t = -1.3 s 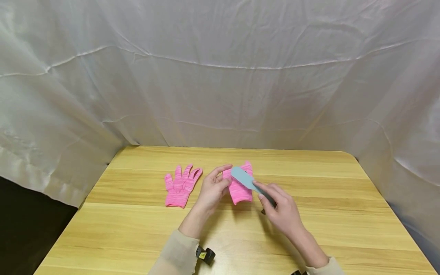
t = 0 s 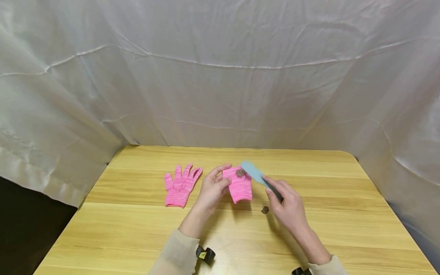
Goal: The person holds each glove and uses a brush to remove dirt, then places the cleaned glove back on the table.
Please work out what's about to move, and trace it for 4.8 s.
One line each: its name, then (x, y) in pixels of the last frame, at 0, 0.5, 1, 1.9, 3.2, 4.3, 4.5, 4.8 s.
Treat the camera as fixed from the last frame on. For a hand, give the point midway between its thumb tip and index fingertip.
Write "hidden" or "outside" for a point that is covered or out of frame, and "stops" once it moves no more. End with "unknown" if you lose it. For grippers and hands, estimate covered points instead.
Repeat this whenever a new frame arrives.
light blue brush: (261, 179) (255, 181) (251, 184) (257, 181) (250, 185) (255, 182) stops
right hand: (267, 184) (261, 187) (258, 189) (263, 186) (257, 190) (261, 187) stops

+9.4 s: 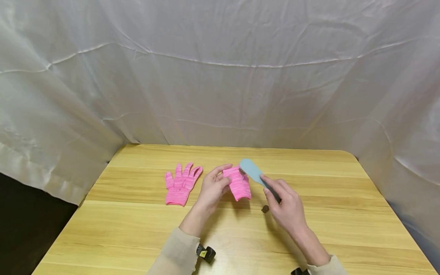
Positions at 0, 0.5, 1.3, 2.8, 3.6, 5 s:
small brown dirt clump: (242, 172) hidden hidden hidden (248, 172) (250, 163)

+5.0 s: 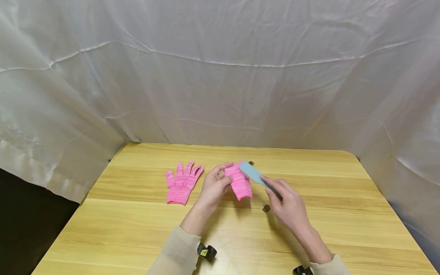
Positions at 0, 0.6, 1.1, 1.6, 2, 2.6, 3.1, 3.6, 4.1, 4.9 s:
pink knit glove: (239, 181) (238, 178) (238, 178) (239, 180) (238, 178) (238, 177) (236, 175) (240, 173) (243, 170) (238, 181)
light blue brush: (260, 179) (266, 177) (262, 177) (258, 179) (265, 177) (273, 173) (276, 172) stops
left hand: (233, 171) (232, 170) (231, 170) (233, 170) (232, 170) (228, 166) (229, 163) (235, 172) (235, 170) (233, 169)
right hand: (266, 184) (272, 182) (268, 182) (264, 185) (271, 182) (279, 178) (281, 177) stops

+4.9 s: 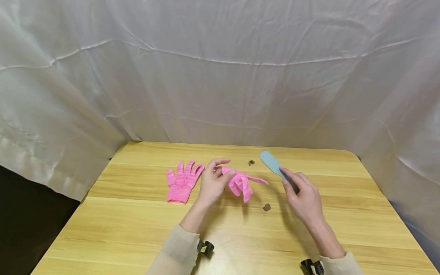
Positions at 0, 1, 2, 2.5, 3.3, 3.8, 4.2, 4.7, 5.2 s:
light blue brush: (279, 170) (275, 171) (262, 176) (258, 179) (268, 174) (258, 179) (260, 177) (261, 177) (271, 172)
right hand: (284, 175) (280, 177) (269, 181) (264, 184) (273, 179) (264, 184) (266, 183) (268, 182) (276, 177)

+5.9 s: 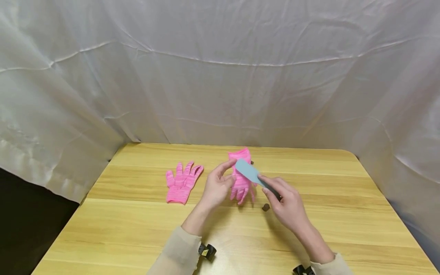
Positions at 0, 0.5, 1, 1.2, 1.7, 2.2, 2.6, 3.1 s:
light blue brush: (257, 178) (259, 177) (261, 176) (261, 176) (266, 173) (257, 177) (259, 176) (265, 175)
right hand: (263, 184) (265, 183) (267, 182) (267, 181) (271, 178) (263, 183) (265, 182) (270, 179)

